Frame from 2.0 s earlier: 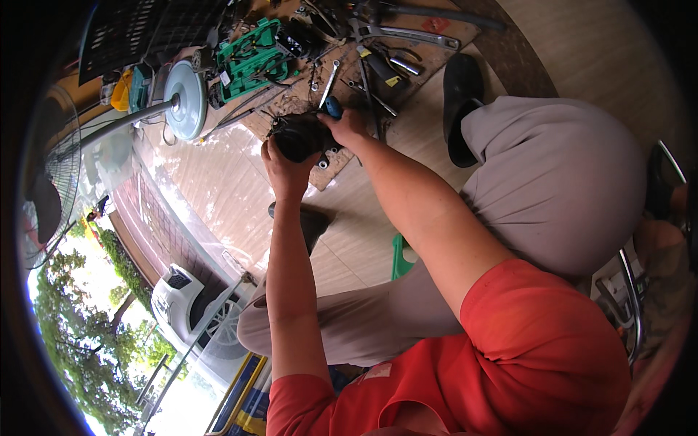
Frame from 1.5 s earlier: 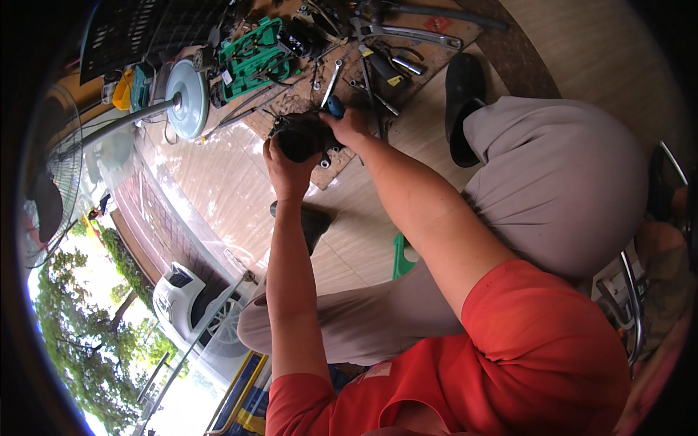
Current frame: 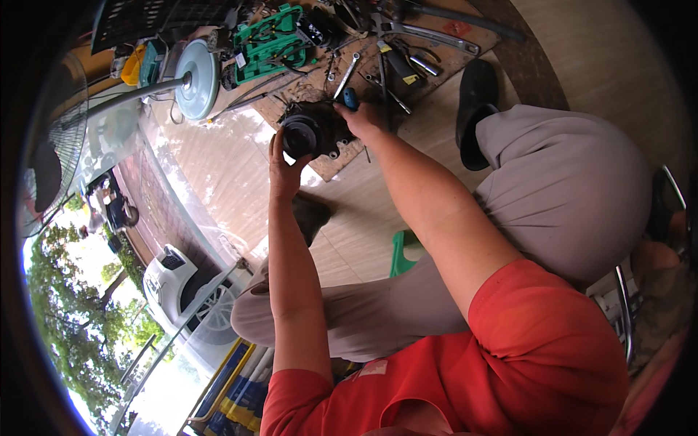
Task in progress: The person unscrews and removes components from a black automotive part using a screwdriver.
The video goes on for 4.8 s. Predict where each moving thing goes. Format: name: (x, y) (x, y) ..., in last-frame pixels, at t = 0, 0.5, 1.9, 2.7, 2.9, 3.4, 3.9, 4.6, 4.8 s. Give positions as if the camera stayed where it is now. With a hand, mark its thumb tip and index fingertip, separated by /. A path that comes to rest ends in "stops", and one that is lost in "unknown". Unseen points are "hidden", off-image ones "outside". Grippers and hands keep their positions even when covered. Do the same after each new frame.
left hand: (310, 155)/(280, 129) (322, 133)/(279, 144) (317, 130)/(282, 143) (311, 142)/(281, 143) (311, 149)/(286, 143) (310, 147)/(282, 145) (312, 146)/(286, 150) (309, 144)/(281, 131) (308, 144)/(280, 133)

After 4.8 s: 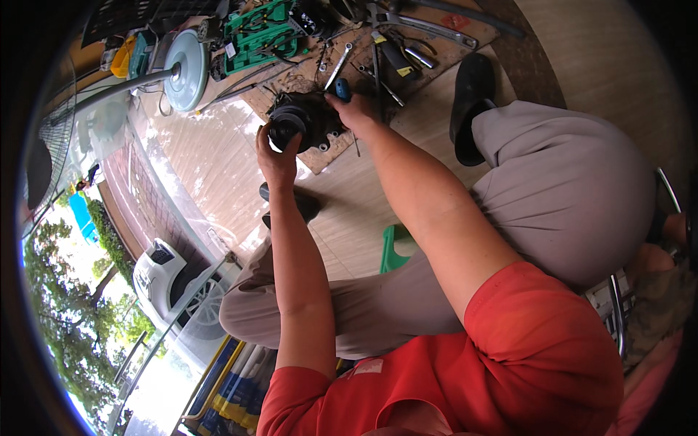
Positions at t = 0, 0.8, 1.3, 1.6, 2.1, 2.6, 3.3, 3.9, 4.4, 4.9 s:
left hand: (297, 136)/(268, 125) (298, 129)/(260, 133) (299, 131)/(265, 133) (300, 132)/(267, 134) (303, 129)/(271, 133) (299, 145)/(276, 136) (301, 145)/(284, 148) (303, 145)/(286, 138) stops

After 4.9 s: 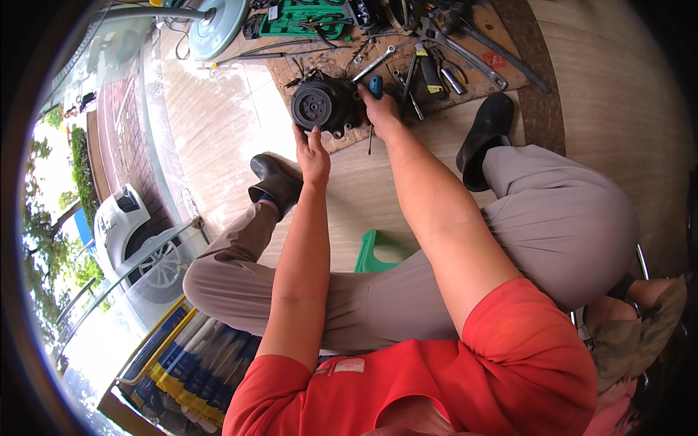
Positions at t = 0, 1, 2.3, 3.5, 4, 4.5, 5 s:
left hand: (315, 128)/(297, 116) (307, 129)/(304, 118) (317, 125)/(305, 121) (318, 124)/(306, 119) (322, 125)/(291, 113) (336, 114)/(290, 99) (333, 119)/(295, 104)

